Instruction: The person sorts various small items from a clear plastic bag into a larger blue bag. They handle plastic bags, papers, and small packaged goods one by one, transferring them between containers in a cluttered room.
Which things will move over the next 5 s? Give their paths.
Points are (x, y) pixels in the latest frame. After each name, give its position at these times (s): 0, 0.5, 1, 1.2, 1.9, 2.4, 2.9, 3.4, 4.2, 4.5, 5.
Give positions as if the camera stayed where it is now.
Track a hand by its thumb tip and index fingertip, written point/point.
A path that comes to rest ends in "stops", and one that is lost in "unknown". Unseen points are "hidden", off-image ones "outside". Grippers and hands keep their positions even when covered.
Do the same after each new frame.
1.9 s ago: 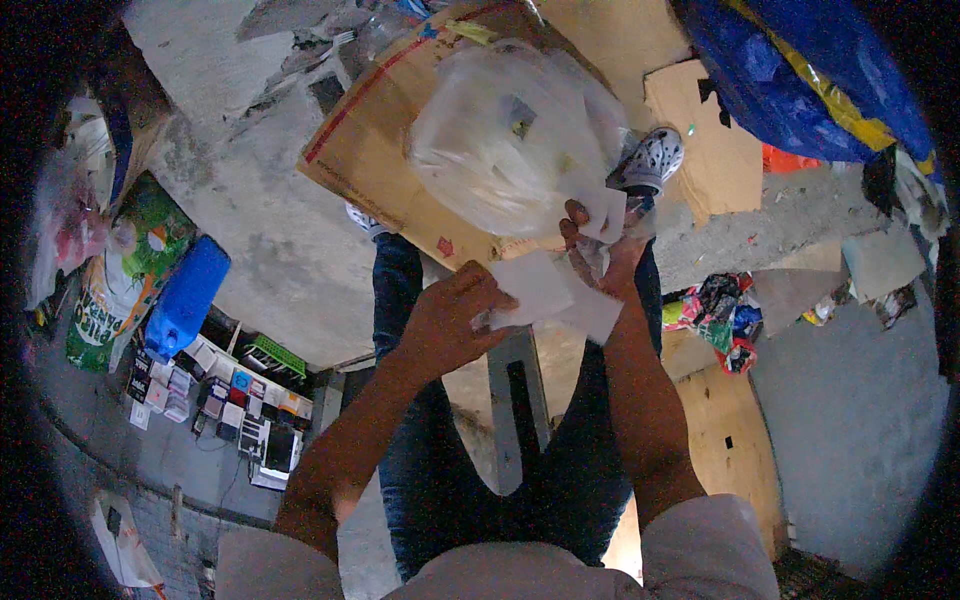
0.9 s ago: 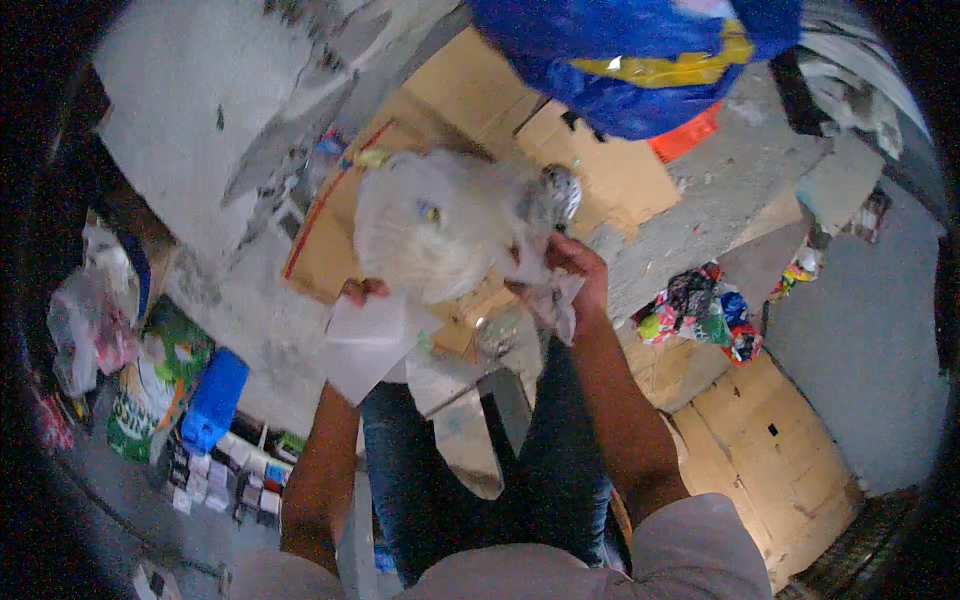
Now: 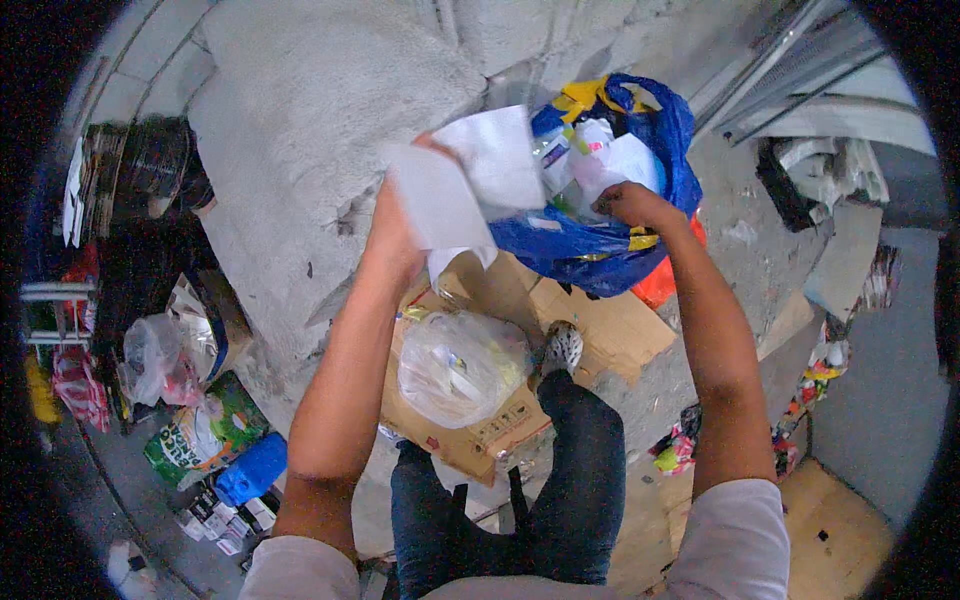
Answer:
clear plastic bag of scraps: (462, 366) (462, 366) (462, 366) (462, 366) (455, 392) (444, 382) (408, 368) (408, 368) (408, 368) (408, 368) (465, 371)
bunch of white sheets: (462, 183) (613, 176) (603, 177) (603, 177) hidden hidden hidden hidden hidden hidden hidden
yellow paper wrapper: (419, 315) (419, 315) (419, 315) (419, 315) (419, 315) (440, 320) (425, 408) (440, 405) (460, 340) (474, 336) hidden
left hand: (448, 159)/(459, 152) (578, 142)/(573, 132) (518, 206)/(514, 192) (420, 329)/(404, 319) (459, 400)/(450, 392) (430, 389)/(420, 377) (411, 395)/(415, 392) (435, 401)/(437, 399) (438, 348)/(443, 337) (458, 337)/(452, 337) (428, 353)/(410, 342)
right hand: (606, 206)/(601, 203) (668, 171)/(666, 162) (622, 231)/(601, 226) (472, 369)/(466, 363) (426, 342)/(437, 339) (443, 328)/(452, 324) (439, 400)/(445, 397) (454, 394)/(458, 389) (471, 329)/(454, 312) (489, 315)/(484, 304) (614, 237)/(620, 207)

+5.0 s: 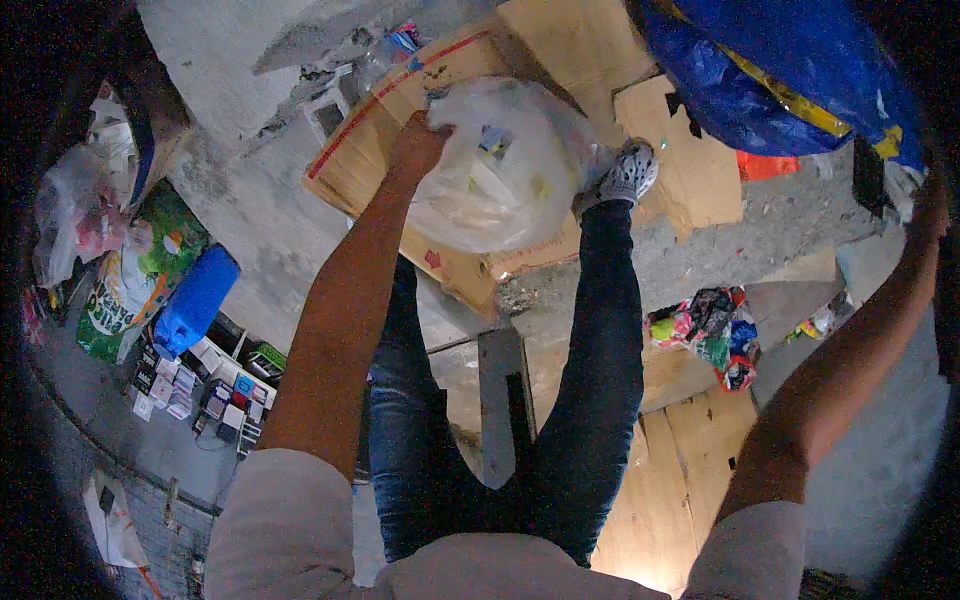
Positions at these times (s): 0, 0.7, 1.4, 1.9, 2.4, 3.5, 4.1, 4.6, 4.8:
clear plastic bag of scraps: (502, 165) (497, 170) (492, 142) (492, 142) (492, 142) (488, 167) (508, 167) (500, 172) (500, 161)
wide translucent plastic sheet: hidden hidden (532, 219) (507, 208) hidden hidden hidden hidden hidden
left hand: (454, 128)/(426, 110) (445, 120)/(436, 101) (484, 210)/(486, 216) (460, 178)/(469, 176) (500, 81)/(514, 82) (488, 60)/(485, 41) (495, 90)/(502, 60) (456, 99)/(444, 81) (453, 116)/(435, 80)
right hand: (845, 122)/(861, 101) (503, 187)/(517, 166) (538, 228)/(536, 209) (534, 216)/(537, 199) (882, 155)/(899, 151) (529, 135)/(549, 117) (485, 157)/(498, 122) (502, 189)/(501, 167) (533, 206)/(531, 184)

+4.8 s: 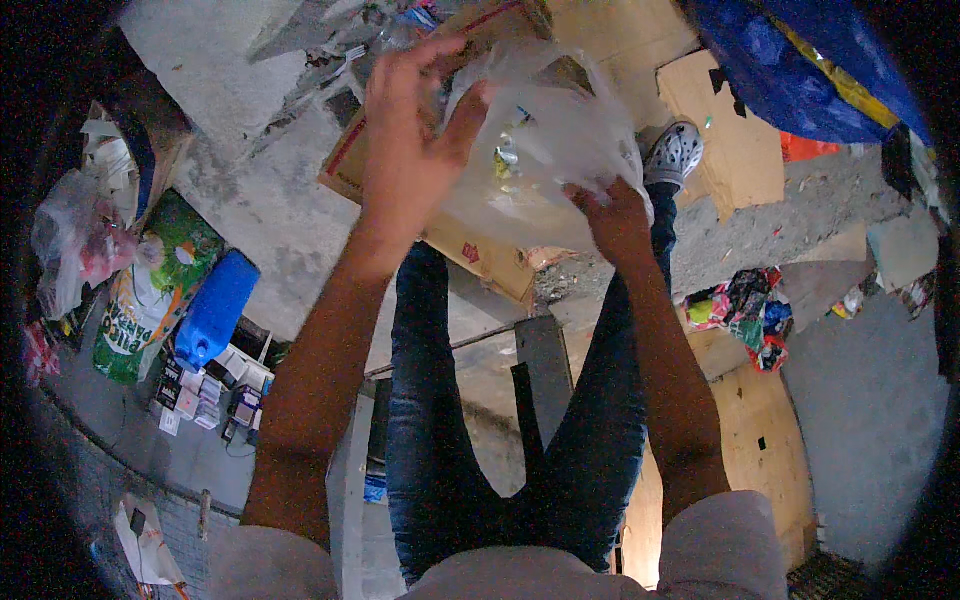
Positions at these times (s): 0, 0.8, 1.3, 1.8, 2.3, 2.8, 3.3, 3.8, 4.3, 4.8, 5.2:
clear plastic bag of scraps: (540, 147) (526, 125) (526, 125) (526, 125) (526, 125) (512, 132) (506, 131) (520, 100) (506, 110) (501, 115) (511, 81)
long translucent film sheets: (594, 192) (494, 211) (487, 225) (535, 215) hidden hidden hidden hidden hidden hidden hidden
phone screen panel: hidden hidden hidden hidden hidden hidden hidden hidden hidden (482, 105) (526, 138)
left hand: (490, 99)/(463, 56) (478, 209)/(500, 206) (471, 208)/(486, 203) (473, 164)/(503, 144) (506, 88)/(482, 20) (478, 47)/(471, 34) (458, 102)/(471, 84) (456, 123)/(487, 83) (456, 128)/(459, 86) (450, 146)/(437, 114) (477, 143)/(472, 129)
right hand: (576, 194)/(571, 171) (507, 211)/(528, 182) (552, 214)/(546, 197) (569, 219)/(570, 193) unknown

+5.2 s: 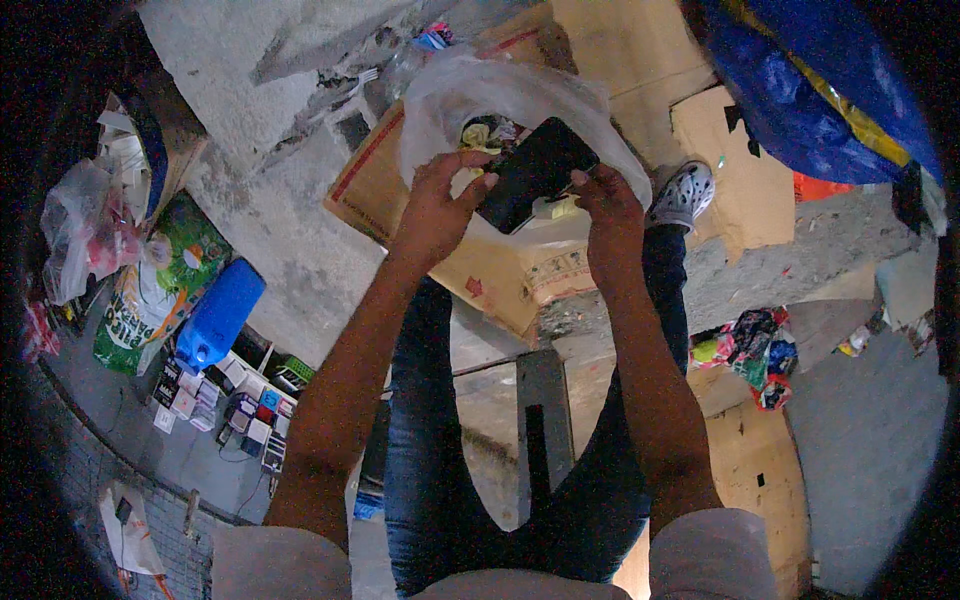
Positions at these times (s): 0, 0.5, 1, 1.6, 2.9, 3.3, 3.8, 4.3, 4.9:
clear plastic bag of scraps: (518, 127) (518, 127) (518, 127) (518, 127) (518, 127) (522, 142) (519, 148) (491, 152) (502, 147)
phone screen panel: (537, 175) (504, 186) (535, 187) (515, 159) (574, 113) hidden hidden hidden hidden
left hand: (487, 179)/(484, 163) (498, 212)/(536, 213) (465, 184)/(522, 205) (447, 137)/(469, 129) (420, 207)/(452, 210) (498, 186)/(489, 170) (467, 197)/(477, 164) (443, 200)/(439, 135) (466, 168)/(470, 135)
right hand: (579, 180)/(580, 173) (580, 172)/(565, 163) (568, 179)/(569, 185) (565, 179)/(569, 165) (609, 195)/(603, 170) (794, 113)/(794, 96) (496, 167)/(497, 148) (472, 172)/(474, 154) (503, 124)/(502, 112)

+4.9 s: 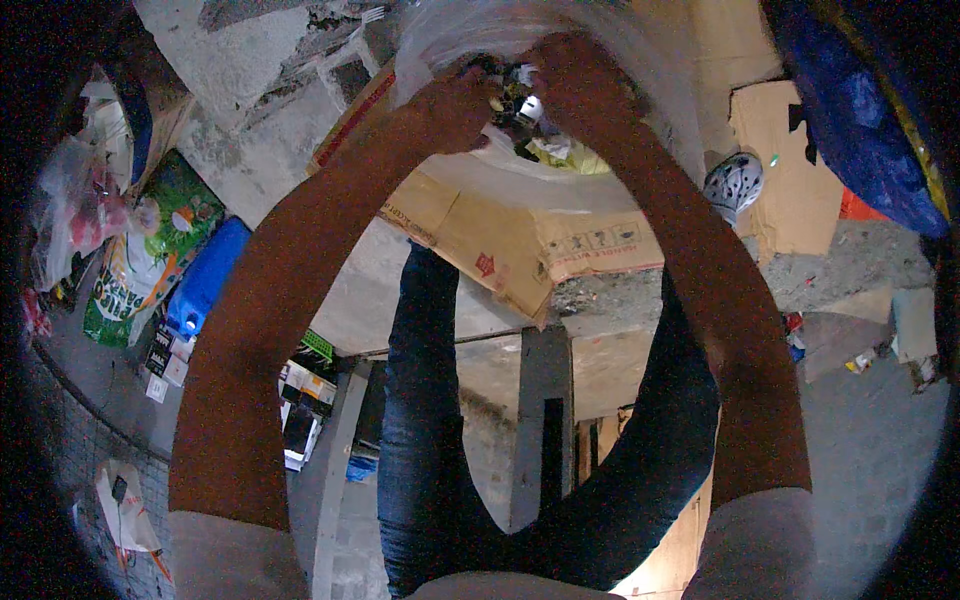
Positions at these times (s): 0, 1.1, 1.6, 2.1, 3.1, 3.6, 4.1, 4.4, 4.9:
clear plastic bag of scraps: (540, 108) (556, 109) (527, 112) (551, 101) (551, 101) (533, 121) (557, 130) (569, 177) (562, 143)
small dark flat part: hidden hidden (458, 115) (498, 79) hidden hidden hidden hidden hidden
crumpled white scrap: hidden hidden hidden hidden hidden hidden hidden (639, 137) (642, 196)
left hand: (490, 127)/(497, 89) (494, 111)/(501, 97) (435, 114)/(443, 102) (476, 67)/(474, 65) (519, 126)/(518, 113) (553, 222)/(532, 216) (530, 202)/(542, 177) (535, 235)/(537, 217) (464, 179)/(472, 161)
right hand: (540, 81)/(539, 67) (558, 26)/(560, 2) (554, 112)/(541, 90) (519, 99)/(523, 86) unknown

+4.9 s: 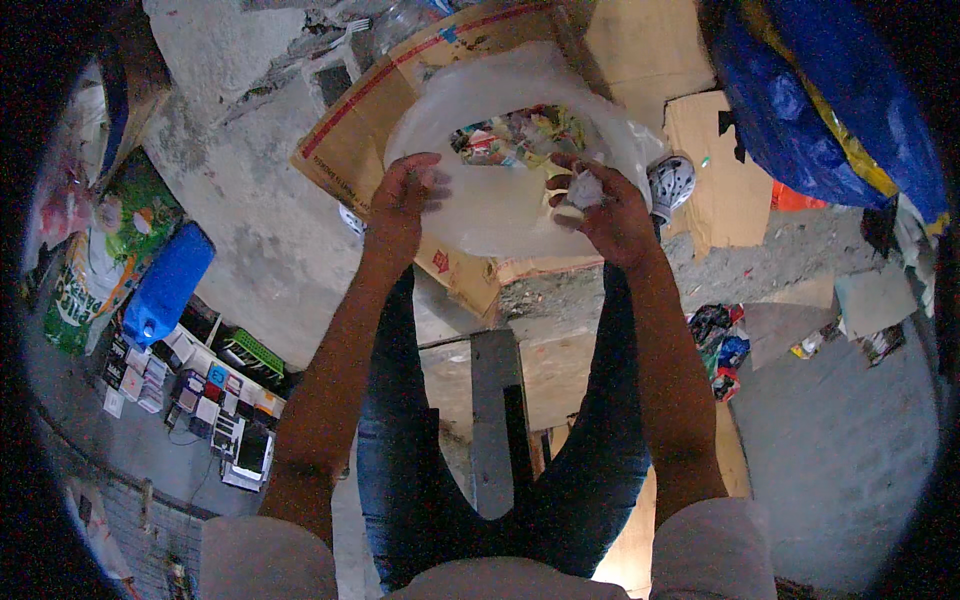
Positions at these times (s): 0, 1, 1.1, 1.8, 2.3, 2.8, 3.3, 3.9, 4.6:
clear plastic bag of scraps: (518, 150) (518, 150) (518, 150) (517, 150) (541, 161) (522, 148) stops
clear packet with black card: hidden hidden hidden hidden hidden (517, 134) (492, 143) (476, 156) (495, 212)
translucent sleeve with blue edge: hidden hidden hidden hidden (584, 116) (531, 164) (543, 159) (538, 165) (580, 202)

